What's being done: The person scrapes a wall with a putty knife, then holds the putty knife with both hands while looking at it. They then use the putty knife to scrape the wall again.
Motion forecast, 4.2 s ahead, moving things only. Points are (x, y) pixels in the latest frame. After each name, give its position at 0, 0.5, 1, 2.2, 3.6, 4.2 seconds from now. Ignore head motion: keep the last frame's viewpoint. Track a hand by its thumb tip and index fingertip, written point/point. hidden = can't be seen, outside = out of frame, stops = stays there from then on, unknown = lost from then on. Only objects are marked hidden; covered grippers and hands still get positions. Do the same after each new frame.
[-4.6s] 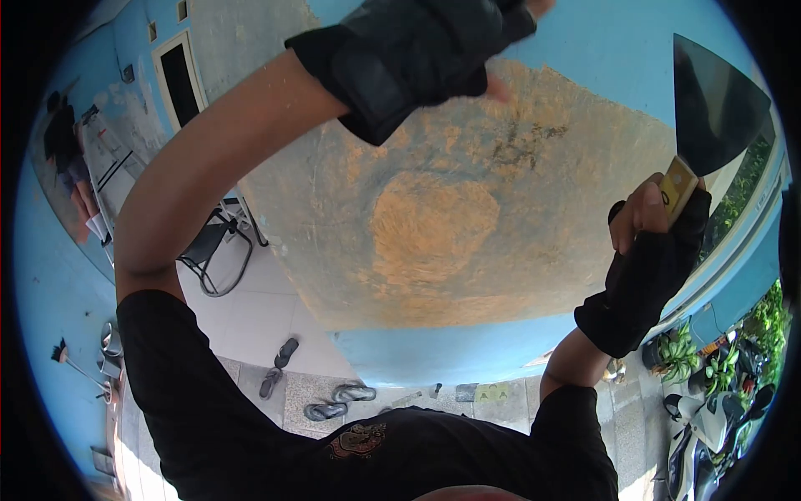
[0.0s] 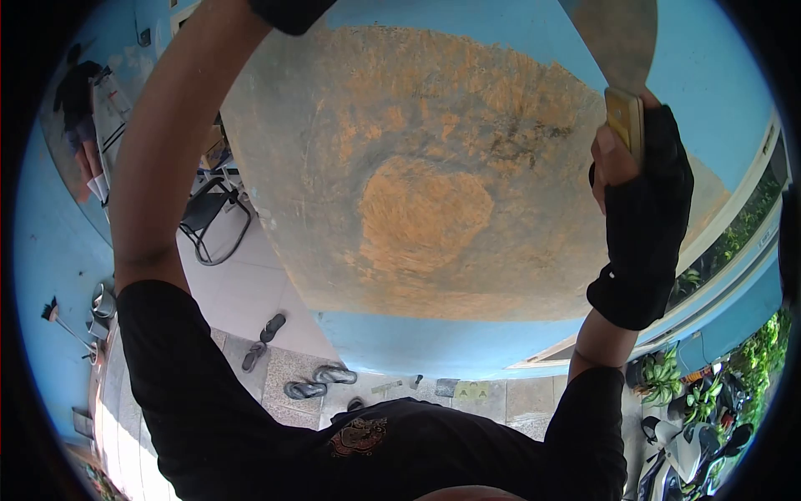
putty knife with wooden handle: hidden (578, 276) (510, 315) (365, 419) (477, 421) (412, 375)

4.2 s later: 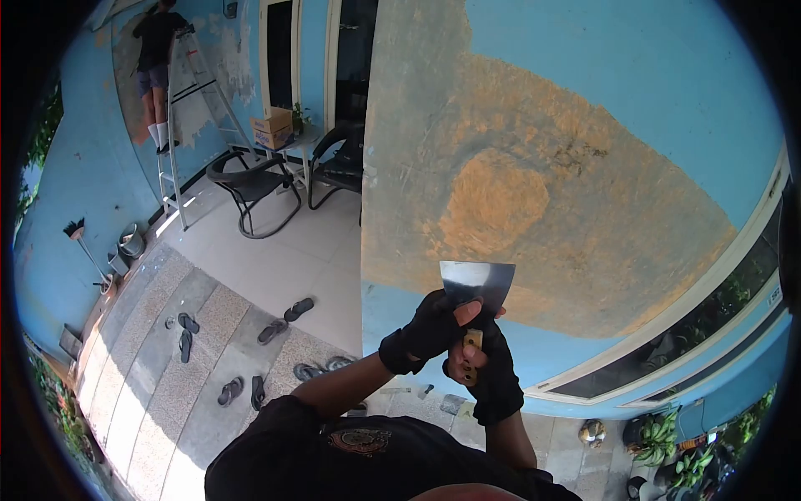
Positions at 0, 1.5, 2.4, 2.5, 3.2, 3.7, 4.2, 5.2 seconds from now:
putty knife with wooden handle: (474, 311) (500, 109) (511, 98) (512, 113) (513, 98) (510, 110) (510, 104) (516, 115)
left hand: (478, 302)/(494, 301) (500, 67)/(528, 99) (503, 69)/(529, 96) (506, 69)/(535, 99) (506, 59)/(534, 97) (508, 67)/(533, 92) (509, 64)/(535, 89) (508, 66)/(536, 102)
right hand: (469, 349)/(461, 337) (490, 118)/(495, 118) (499, 113)/(514, 101) (499, 121)/(515, 107) (498, 113)/(511, 104) (493, 120)/(513, 106) (494, 107)/(504, 103) (501, 122)/(513, 115)

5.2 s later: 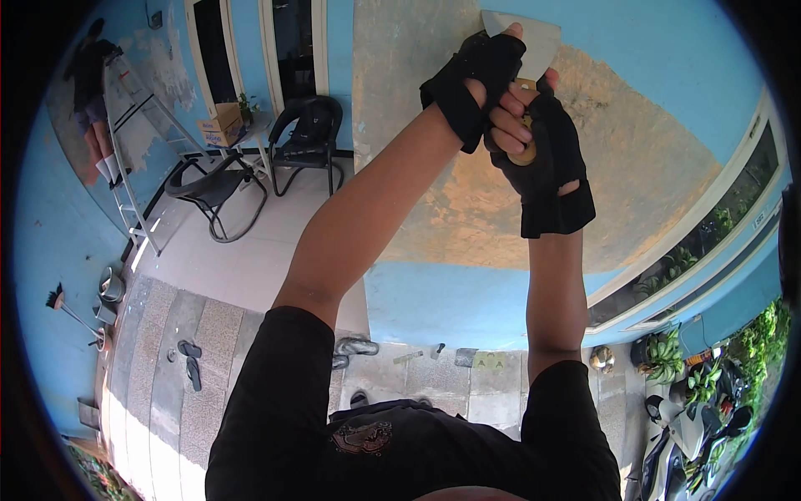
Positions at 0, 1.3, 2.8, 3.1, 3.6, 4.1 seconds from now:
putty knife with wooden handle: (528, 74) (529, 55) (537, 58) (541, 153) (546, 310) (563, 303)
left hand: (513, 22)/(541, 58) (516, 19)/(531, 62) (516, 11)/(522, 45) (529, 116)/(534, 140) (521, 361)/(527, 319) (529, 362)/(535, 327)
right hand: (519, 83)/(530, 75) (522, 75)/(529, 75) (536, 73)/(537, 83) (544, 172)/(541, 172) (529, 321)/(542, 302) (550, 316)/(565, 295)

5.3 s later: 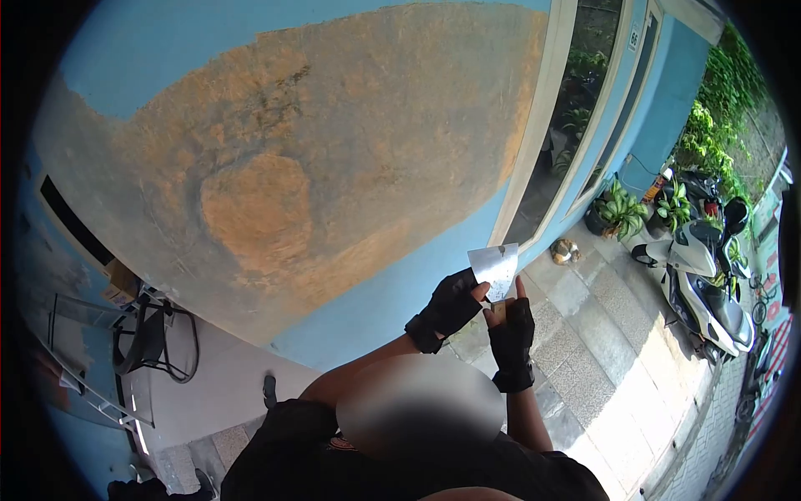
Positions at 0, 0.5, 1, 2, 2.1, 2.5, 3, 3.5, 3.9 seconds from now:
putty knife with wooden handle: (497, 291) (512, 247) (526, 186) (533, 139) (534, 135) (517, 153) (499, 196) (503, 213) (512, 185)
left hand: (486, 286)/(492, 276) (502, 244)/(507, 228) (515, 188)/(512, 175) (514, 147)/(515, 146) (516, 149)/(517, 148) (507, 174)/(507, 173) (493, 227)/(496, 221) (487, 245)/(491, 240) (511, 202)/(502, 196)
right hand: (486, 312)/(515, 279) (500, 270)/(504, 259) (535, 202)/(524, 198) (553, 142)/(531, 154) (553, 138)/(533, 150) (535, 154)/(515, 163) (521, 204)/(498, 210) (525, 224)/(504, 229) (535, 198)/(514, 202)

